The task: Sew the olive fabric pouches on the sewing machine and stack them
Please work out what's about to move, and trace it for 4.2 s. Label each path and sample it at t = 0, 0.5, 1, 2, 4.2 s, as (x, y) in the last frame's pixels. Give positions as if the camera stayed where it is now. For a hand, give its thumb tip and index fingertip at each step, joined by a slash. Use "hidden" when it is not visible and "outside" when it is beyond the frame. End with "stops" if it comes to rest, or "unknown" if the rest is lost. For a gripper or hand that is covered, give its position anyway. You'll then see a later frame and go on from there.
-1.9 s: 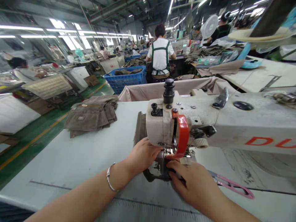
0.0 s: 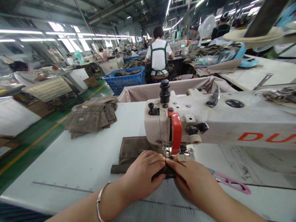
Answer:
olive fabric pouch: (139, 154) (137, 142) (138, 139) (138, 140) outside
left hand: (163, 175)/(169, 166) (159, 162)/(164, 156) (160, 161)/(165, 160) (162, 153)/(166, 154) outside
right hand: (179, 173)/(165, 161) (182, 163)/(175, 158) (180, 160)/(183, 166) (174, 156)/(169, 153) unknown

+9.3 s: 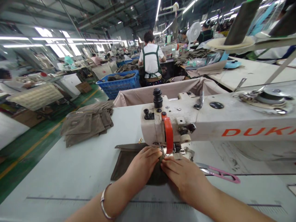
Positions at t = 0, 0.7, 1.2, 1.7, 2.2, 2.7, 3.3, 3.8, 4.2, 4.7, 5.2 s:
olive fabric pouch: (138, 164) (139, 161) (138, 160) (138, 160) (138, 159) stops
pink thread snips: (219, 173) (219, 173) (219, 173) (219, 173) (209, 167) hidden hidden hidden hidden hidden hidden
left hand: (159, 159)/(165, 155) (165, 188)/(168, 168) (154, 170)/(163, 161) (156, 170)/(164, 163) (154, 177)/(166, 169) (158, 167)/(163, 166) (157, 168)/(164, 166) (158, 167)/(164, 166) (157, 169)/(163, 166) (158, 170)/(164, 169) (159, 170)/(164, 170)
right hand: (170, 175)/(161, 168) (193, 172)/(176, 169) (174, 176)/(167, 175) (180, 172)/(178, 175) (218, 178)/(209, 168) (174, 166)/(168, 166) (175, 166)/(167, 166) (176, 167)/(168, 166) (174, 168)/(167, 168) (177, 167)/(169, 167) (175, 168)/(168, 169)

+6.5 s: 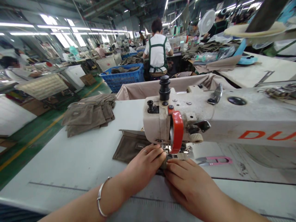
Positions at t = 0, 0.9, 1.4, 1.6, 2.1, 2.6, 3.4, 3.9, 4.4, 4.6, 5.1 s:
olive fabric pouch: (136, 147) (138, 147) (138, 146) (138, 144) (138, 145) (138, 146) (136, 139) (135, 139) (135, 139) (135, 138) (135, 133)
left hand: (161, 165)/(169, 157) (162, 169)/(167, 170) (164, 171)/(169, 171) (164, 164)/(167, 168) (159, 159)/(164, 159) (165, 173)/(171, 167) (163, 157)/(167, 157) (163, 159)/(166, 160) (162, 157)/(165, 158) (162, 158)/(165, 159) (160, 149)/(164, 150)
right hand: (171, 181)/(165, 179) (177, 181)/(167, 177) (176, 185)/(166, 181) (179, 176)/(171, 175) (170, 168)/(164, 166) (171, 177)/(165, 174) (175, 168)/(166, 160) (175, 168)/(170, 168) (176, 169)/(166, 162) (175, 168)/(164, 157) (174, 166)/(166, 154)

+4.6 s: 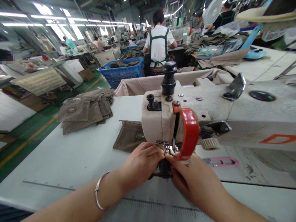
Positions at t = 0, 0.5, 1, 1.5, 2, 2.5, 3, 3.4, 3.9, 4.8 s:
olive fabric pouch: (134, 137) (134, 131) (133, 131) (131, 173) (141, 184) (142, 188) (146, 177) (151, 184) (149, 177) (149, 172)
left hand: (162, 159)/(166, 159) (161, 148)/(164, 149) (159, 146)/(162, 147) (154, 160)/(166, 158) (156, 155)/(167, 157) (162, 160)/(166, 164) (140, 159)/(140, 153) (126, 187)/(123, 153) (149, 214)/(168, 188) (163, 212)/(171, 206)
right hand: (176, 169)/(165, 157) (175, 166)/(167, 154) (175, 166)/(166, 153) (175, 167)/(166, 156) (174, 171)/(163, 157) (175, 170)/(167, 164) (176, 170)/(163, 162) (169, 191)/(165, 189) outside outside

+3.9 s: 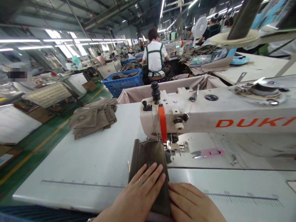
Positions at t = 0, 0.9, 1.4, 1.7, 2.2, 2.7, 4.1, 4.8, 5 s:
olive fabric pouch: (150, 170) (149, 165) (149, 165) (148, 164) (148, 153) (145, 142) (140, 162) (140, 160) (139, 153)
left hand: (151, 202)/(166, 178) (162, 195)/(168, 191) (161, 203)/(171, 199) (164, 200)/(169, 203) (160, 180)/(166, 183) (159, 164)/(165, 164) (167, 201)/(163, 169) (163, 180)/(170, 171) (161, 171)/(169, 164)
right hand: (174, 203)/(168, 206) (184, 213)/(172, 209) (180, 215)/(172, 212) (175, 209)/(166, 200) (176, 186)/(164, 181) (172, 172)/(164, 165) (173, 163)/(164, 160) stops

